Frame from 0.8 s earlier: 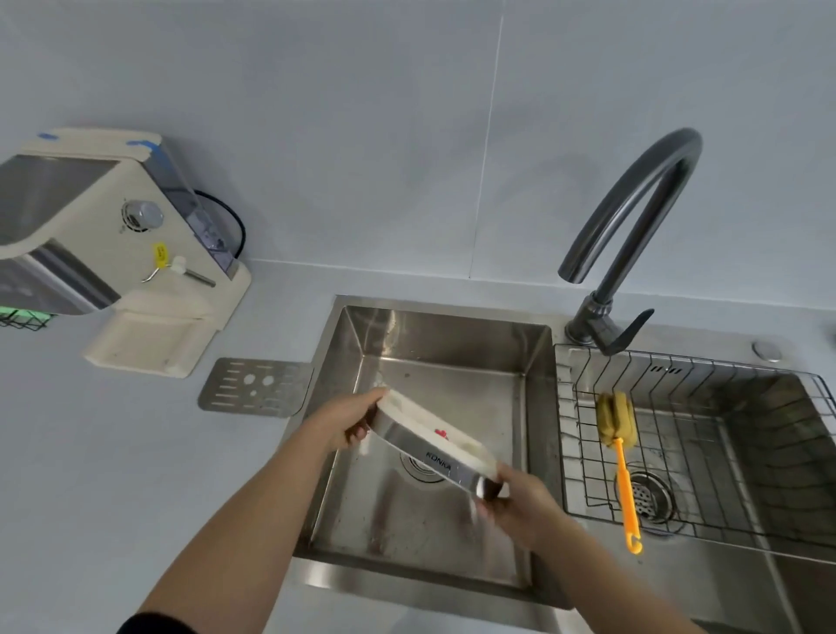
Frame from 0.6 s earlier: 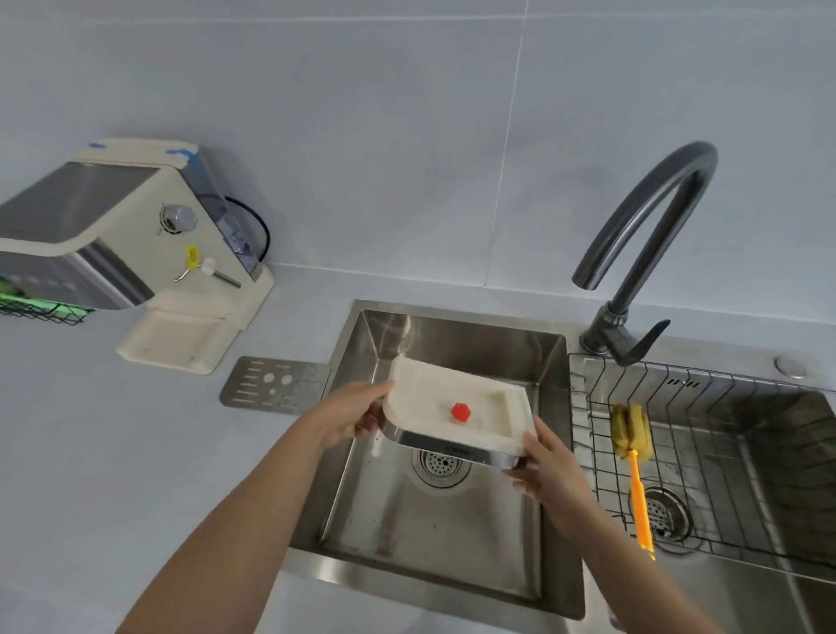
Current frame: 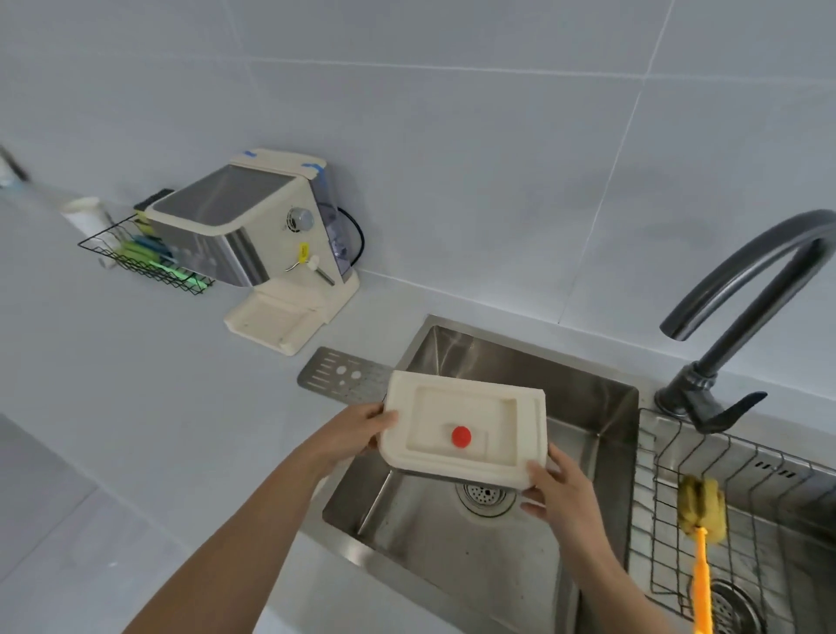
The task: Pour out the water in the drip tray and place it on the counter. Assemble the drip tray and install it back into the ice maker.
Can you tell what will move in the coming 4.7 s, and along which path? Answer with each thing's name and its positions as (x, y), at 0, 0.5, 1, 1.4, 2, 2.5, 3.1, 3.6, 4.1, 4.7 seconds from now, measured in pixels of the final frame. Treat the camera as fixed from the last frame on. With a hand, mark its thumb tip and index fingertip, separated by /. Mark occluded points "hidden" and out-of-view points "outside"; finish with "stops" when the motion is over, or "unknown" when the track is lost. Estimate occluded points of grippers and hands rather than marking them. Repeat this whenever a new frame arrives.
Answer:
cream drip tray with red float: (464, 430) (348, 411) (297, 428) (304, 436) stops
slotted metal drip tray cover: (346, 376) (346, 376) (346, 376) (346, 376) (346, 376) (351, 380) (360, 367) (310, 419) (310, 431) (308, 433)
left hand: (398, 408)/(407, 418) (298, 391)/(302, 405) (258, 408)/(254, 419) (269, 417)/(262, 423) (306, 354)/(318, 355) (316, 360)/(322, 364) (321, 357)/(320, 354) (281, 405)/(256, 400) (283, 407)/(285, 396) (277, 414)/(276, 396)
right hand: (528, 462)/(529, 430) (393, 446)/(392, 429) (335, 473)/(341, 458) (344, 481)/(349, 473) (384, 398)/(400, 394) (379, 394)/(387, 397) (395, 387)/(397, 386) (350, 438)/(355, 443) (342, 444)/(355, 453) (331, 442)/(366, 437)

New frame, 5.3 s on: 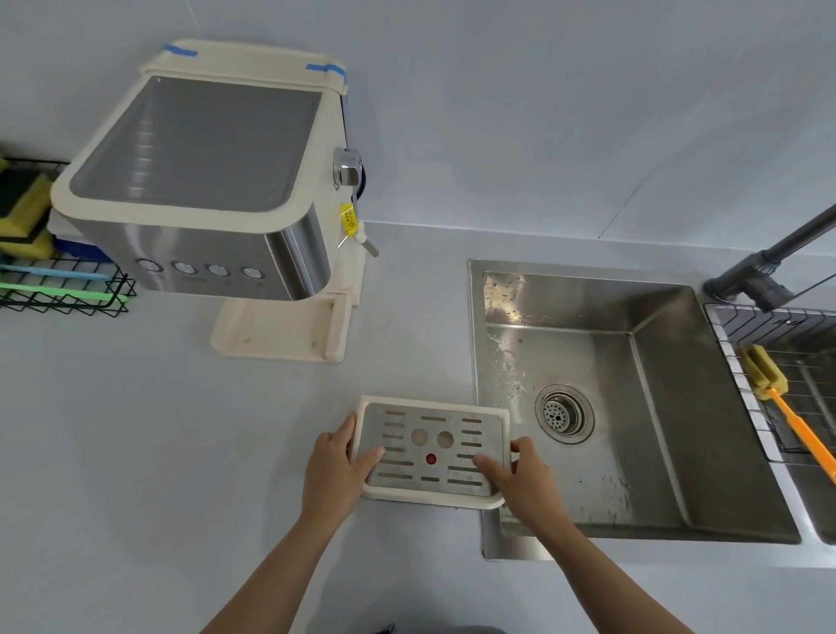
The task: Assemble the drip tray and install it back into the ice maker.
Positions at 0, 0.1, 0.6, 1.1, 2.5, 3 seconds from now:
cream drip tray with red float: (432, 452) (431, 452) (345, 391) (279, 363) (282, 335) (285, 334)
slotted metal drip tray cover: (432, 450) (431, 449) (344, 385) (278, 356) (284, 327) (287, 327)
left hand: (384, 444)/(362, 413) (381, 442)/(361, 413) (283, 386)/(272, 358) (212, 361)/(209, 350) (225, 314)/(213, 298) (228, 313)/(221, 307)
right hand: (475, 454)/(499, 447) (475, 452)/(498, 447) (416, 389)/(415, 377) (347, 355)/(343, 355) (344, 332)/(332, 335) (348, 335)/(338, 342)

